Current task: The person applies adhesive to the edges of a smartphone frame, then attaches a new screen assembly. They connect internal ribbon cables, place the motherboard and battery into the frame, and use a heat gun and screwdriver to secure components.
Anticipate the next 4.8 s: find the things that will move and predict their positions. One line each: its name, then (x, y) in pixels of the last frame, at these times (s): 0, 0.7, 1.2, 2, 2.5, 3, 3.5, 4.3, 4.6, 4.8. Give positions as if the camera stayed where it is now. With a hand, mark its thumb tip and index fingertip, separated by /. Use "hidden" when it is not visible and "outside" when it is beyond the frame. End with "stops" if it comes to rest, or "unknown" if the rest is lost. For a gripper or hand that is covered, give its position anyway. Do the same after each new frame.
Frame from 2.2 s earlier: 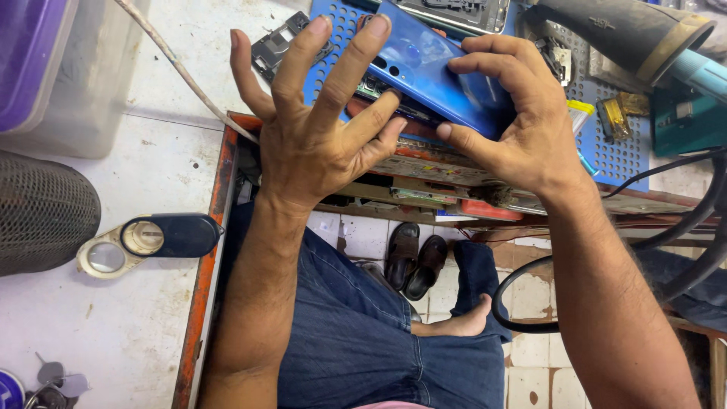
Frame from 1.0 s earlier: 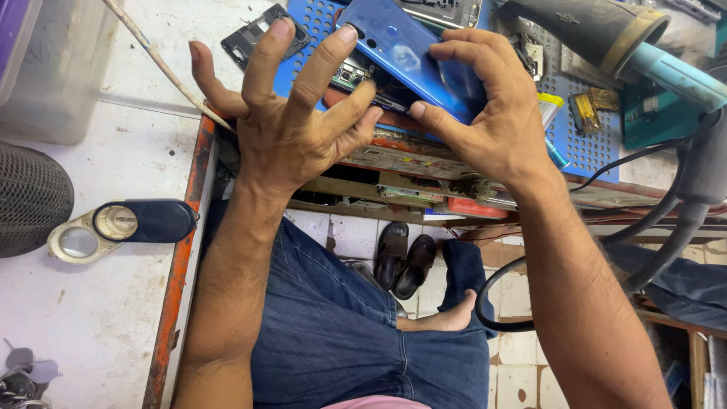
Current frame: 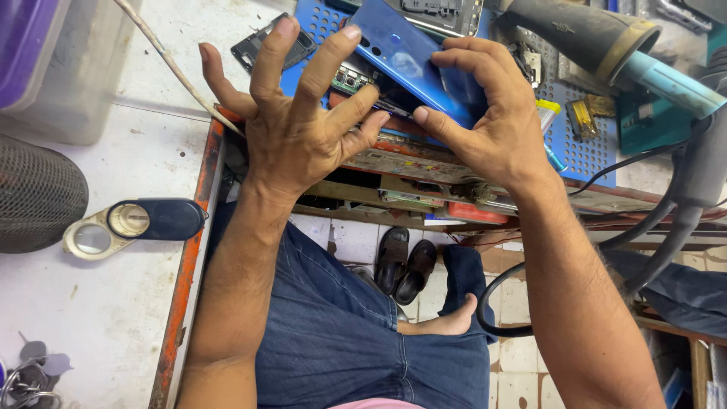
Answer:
blue phone back cover: (418, 61) (450, 80) (450, 73) (431, 105) stops
black motherboard cover plate: (267, 47) (267, 47) (267, 47) (264, 40) outside (302, 21) outside (344, 25) (356, 42) (361, 59)
left hand: (364, 126)/(359, 100) (373, 117)/outside (389, 121)/outside (236, 88)/outside (236, 8)/outside outside outside (338, 39)/(306, 27) (359, 63)/(323, 37) (368, 100)/(344, 12)
right hand: (420, 116)/(442, 65) (423, 126)/(467, 91) (415, 124)/(473, 85) (251, 76)/outside (314, 58)/outside (347, 66)/outside (339, 12)/outside (345, 77)/outside (365, 85)/(354, 4) (373, 110)/(368, 13)

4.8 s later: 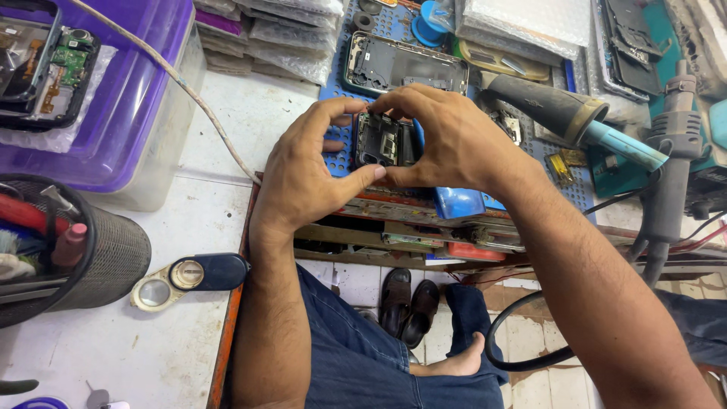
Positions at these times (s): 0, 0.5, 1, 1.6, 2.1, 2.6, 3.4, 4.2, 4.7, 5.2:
left hand: (380, 170)/(359, 107) (380, 178)/(368, 103) (376, 164)/(358, 95) (372, 164)/(355, 94) (378, 175)/(370, 104) (383, 178)/(372, 110) (380, 171)/(370, 122) (379, 172)/(371, 131) (377, 160)/(374, 133) (366, 155)/(367, 122)
right hand: (383, 177)/(377, 106) (386, 178)/(379, 98) (443, 155)/(410, 146) (441, 160)/(401, 148) (454, 157)/(417, 120) (423, 180)/(398, 143) (403, 174)/(400, 153) (400, 173)/(400, 154) (398, 172)/(398, 150) (397, 170)/(395, 149)

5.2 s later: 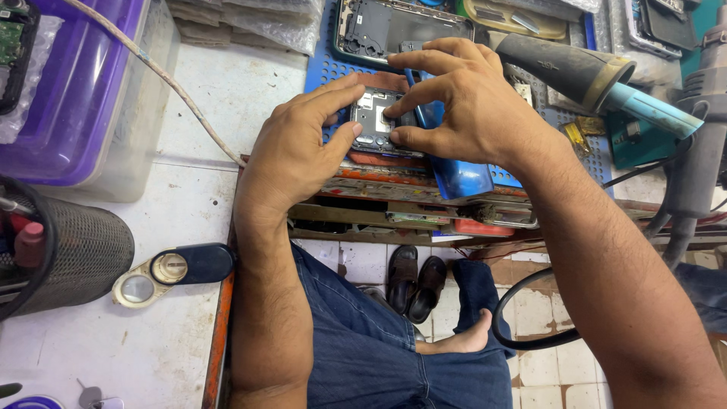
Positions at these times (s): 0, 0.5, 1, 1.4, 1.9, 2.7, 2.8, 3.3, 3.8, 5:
left hand: (360, 127)/(361, 88) (362, 129)/(369, 107) (369, 136)/(373, 119) (373, 133)/(325, 51) (367, 136)/(320, 58) (362, 136)/(315, 56) (362, 136)/(315, 56) (360, 141)/(352, 53) (359, 143)/(350, 48) (368, 153)/(295, 41)
right hand: (395, 142)/(393, 119) (392, 143)/(393, 117) (383, 146)/(395, 113) (384, 144)/(367, 95) (397, 140)/(359, 124) (399, 121)/(355, 83) (398, 118)/(357, 78) (406, 91)/(362, 85) (429, 27)/outside (133, 287)/(88, 254)

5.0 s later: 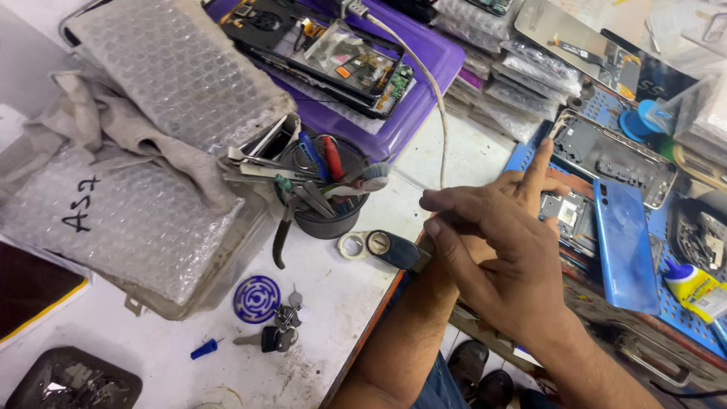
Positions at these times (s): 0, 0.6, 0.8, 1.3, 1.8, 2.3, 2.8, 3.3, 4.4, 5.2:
teal precision screwdriver: hidden hidden outside outside outside (690, 280) (642, 197) (637, 198) (628, 213) (628, 214)
left hand: (554, 226)/(546, 134) (563, 220)/(564, 137) (560, 219)/(564, 139) (560, 220)/(561, 139) (566, 220)/(566, 139) (556, 219)/(554, 141) (554, 219)/(552, 140) (553, 219)/(551, 140) (553, 220)/(548, 141) (553, 219)/(544, 138)
right hand: (427, 232)/(425, 202) outside outside outside outside (655, 293)/outside (624, 214)/(689, 173) (620, 209)/(682, 168) (602, 220)/(669, 194) (610, 225)/(681, 194)

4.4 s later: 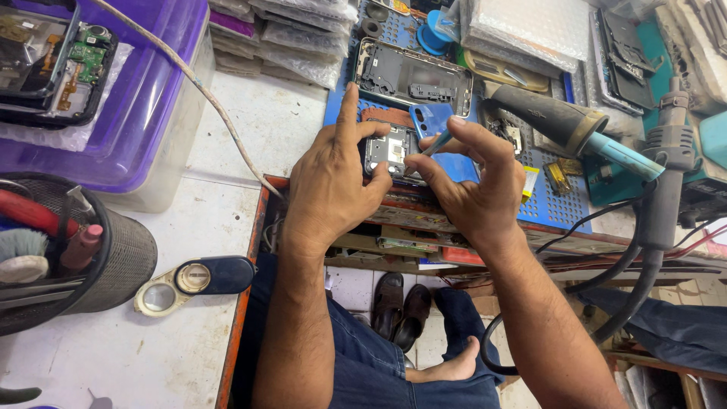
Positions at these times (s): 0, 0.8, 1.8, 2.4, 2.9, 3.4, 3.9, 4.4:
teal precision screwdriver: (435, 145) (436, 145) (469, 114) (439, 101) (437, 106) (440, 100) (430, 96) (432, 101)
left hand: (383, 168)/(343, 84) (382, 166)/(338, 82) (380, 169)/(349, 86) (377, 170)/(396, 137) (375, 169)/(364, 88) (376, 168)/(339, 81) (375, 169)/(342, 83) (378, 167)/(344, 80)
right hand: (419, 157)/(459, 117) (427, 159)/(469, 113) (447, 135)/(497, 88) (433, 116)/(475, 68) (428, 120)/(468, 71) (423, 115)/(469, 68) (421, 113)/(461, 65) (417, 118)/(454, 71)

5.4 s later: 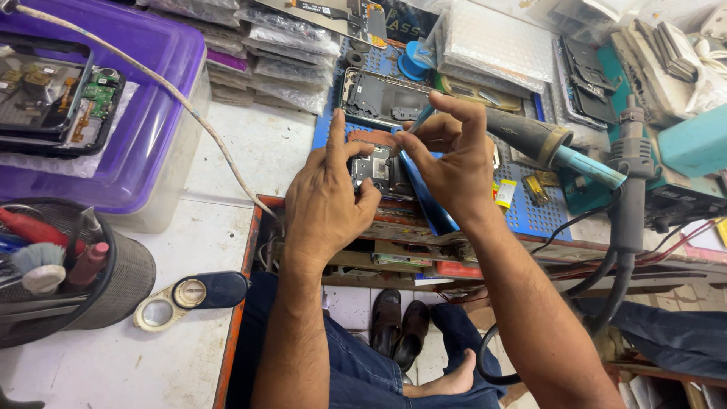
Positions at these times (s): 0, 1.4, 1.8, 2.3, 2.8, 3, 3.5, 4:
teal precision screwdriver: (418, 120) (313, 171) (449, 178) (541, 210) (551, 212) (556, 211) (555, 209) (550, 206)
yellow glue tube: (504, 193) (301, 155) (273, 140) stops
left hand: (364, 184)/(329, 109) (348, 233)/(298, 220) (356, 215)/(334, 198) (486, 179)/(497, 155) (484, 175)/(488, 162) (488, 177)/(493, 161) (485, 177)/(492, 160) (483, 181)/(485, 166)
right hand: (404, 137)/(436, 95) (309, 187)/(324, 155) (454, 199)/(444, 171) (537, 207)/(550, 208) (550, 207)/(558, 209) (547, 206)/(558, 205) (546, 202)/(553, 201) (538, 198)/(548, 194)

